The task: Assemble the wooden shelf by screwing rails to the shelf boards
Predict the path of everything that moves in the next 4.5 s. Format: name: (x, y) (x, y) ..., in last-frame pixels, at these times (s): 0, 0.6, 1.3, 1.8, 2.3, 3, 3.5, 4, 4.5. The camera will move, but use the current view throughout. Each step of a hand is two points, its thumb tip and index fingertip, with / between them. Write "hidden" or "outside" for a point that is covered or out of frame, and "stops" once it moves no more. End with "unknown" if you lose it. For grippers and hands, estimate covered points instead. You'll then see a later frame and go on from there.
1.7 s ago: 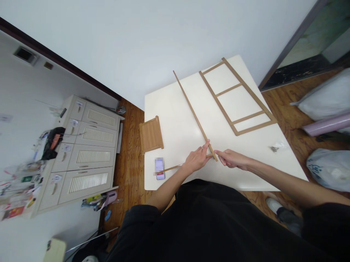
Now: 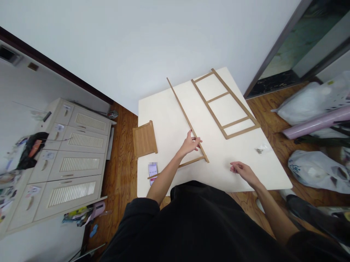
wooden ladder-shaped side frame: (189, 122) (189, 126) (189, 126) (189, 126) (189, 126) (193, 127) (199, 137) (199, 134) (200, 139)
large wooden shelf board: (183, 164) (181, 173) (181, 173) (181, 173) (181, 173) (182, 174) (185, 189) (186, 187) (186, 185)
medium wooden shelf board: (145, 140) (145, 140) (141, 132) (158, 139) (165, 143) (171, 136) (171, 140) stops
left hand: (201, 138)/(190, 129) (165, 142)/(162, 141) (146, 142)/(144, 142) (141, 154)/(138, 156) (161, 148)/(160, 141) (170, 136)/(171, 134) (183, 137)/(186, 136) (190, 135)/(192, 131) (193, 134)/(194, 128)
right hand: (232, 164)/(231, 164) (206, 151)/(208, 155) (215, 150)/(216, 155) (188, 134)/(191, 117) (175, 139)/(177, 140) (199, 145)/(200, 141) (204, 161)/(203, 155) (201, 157)/(203, 150) (245, 164)/(246, 164)

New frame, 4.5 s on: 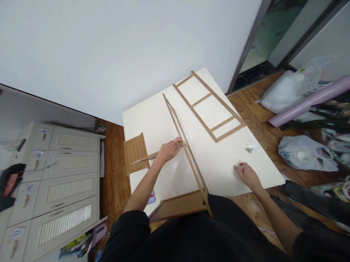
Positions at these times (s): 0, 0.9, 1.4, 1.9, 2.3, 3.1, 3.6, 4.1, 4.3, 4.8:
small dark screw: (236, 167) (214, 151) (186, 141) (183, 143) (182, 143) (183, 144) (183, 144) stops
right hand: (237, 166)/(238, 164) (215, 152)/(213, 151) (186, 140)/(186, 139) (184, 142)/(184, 141) (182, 143)/(183, 140) (182, 145)/(183, 141) (183, 145)/(184, 141) (187, 144)/(185, 142) stops

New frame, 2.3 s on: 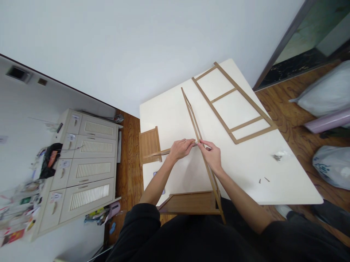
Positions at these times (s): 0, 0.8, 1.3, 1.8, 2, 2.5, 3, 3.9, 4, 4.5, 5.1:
left hand: (193, 144)/(193, 141) (194, 145)/(193, 142) (196, 144)/(196, 137) (197, 144)/(199, 138) (198, 144)/(200, 139) (200, 145)/(201, 139) stops
right hand: (199, 143)/(200, 139) (199, 145)/(199, 140) (200, 145)/(200, 140) (204, 143)/(202, 142) (205, 144)/(203, 142) (205, 145)/(203, 141) (219, 144)/(214, 143) (208, 139)/(208, 140) (208, 139)/(208, 140) stops

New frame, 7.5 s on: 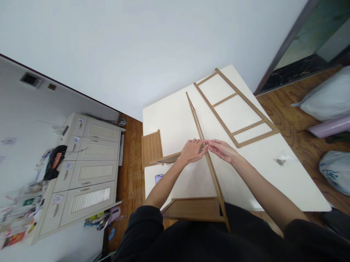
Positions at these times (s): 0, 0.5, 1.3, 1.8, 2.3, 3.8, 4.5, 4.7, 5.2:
left hand: (207, 147)/(206, 143) (206, 145)/(206, 143) (201, 148)/(200, 146) (202, 149)/(199, 146) (202, 148)/(200, 146) (203, 149)/(204, 142) stops

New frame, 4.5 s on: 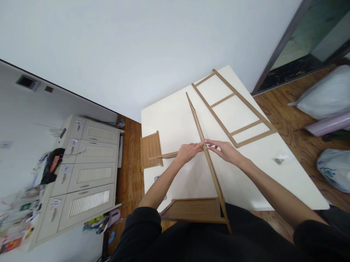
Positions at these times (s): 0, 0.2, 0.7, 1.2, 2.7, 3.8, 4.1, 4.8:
left hand: (202, 149)/(203, 142) (202, 149)/(203, 142) (202, 149)/(203, 143) (202, 149)/(203, 142) (202, 149)/(198, 147) stops
right hand: (208, 146)/(203, 141) (210, 145)/(205, 143) (206, 143)/(210, 147) (210, 149)/(207, 148) (209, 146)/(208, 148) (208, 148)/(206, 144) (206, 144)/(210, 153) (209, 151)/(208, 149)

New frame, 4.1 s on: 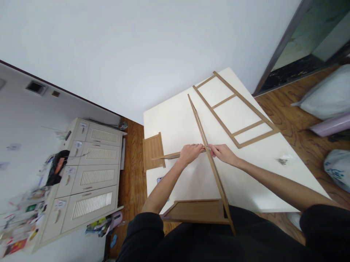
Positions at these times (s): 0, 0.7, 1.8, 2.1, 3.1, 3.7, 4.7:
small metal hex key: (211, 148) (211, 148) (213, 141) (213, 145) (211, 147) (211, 147) (210, 144)
right hand: (208, 144)/(212, 153) (211, 151)/(210, 149) (215, 140)/(211, 143) (211, 145)/(212, 141) (209, 145)/(211, 151) (206, 144)/(209, 147) (208, 142)/(213, 148)

